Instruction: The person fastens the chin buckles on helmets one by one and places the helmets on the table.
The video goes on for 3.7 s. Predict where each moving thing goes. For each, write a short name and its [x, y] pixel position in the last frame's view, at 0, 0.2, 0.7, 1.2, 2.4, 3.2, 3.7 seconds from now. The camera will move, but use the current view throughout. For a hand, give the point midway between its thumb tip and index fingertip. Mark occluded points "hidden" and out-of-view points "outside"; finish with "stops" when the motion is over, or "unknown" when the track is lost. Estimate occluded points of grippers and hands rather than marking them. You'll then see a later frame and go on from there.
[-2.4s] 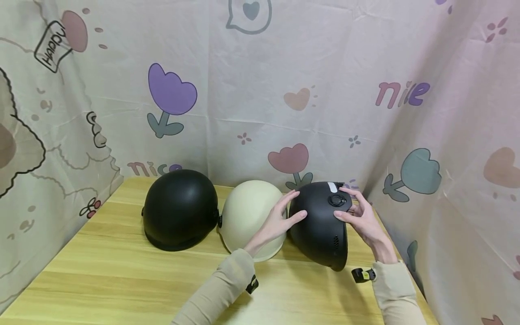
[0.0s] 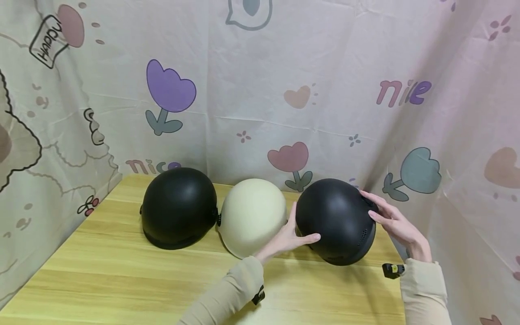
left hand: [304, 217] [303, 220] [307, 225] stops
right hand: [363, 204] [360, 202] [353, 201] [357, 213] [357, 226] stops

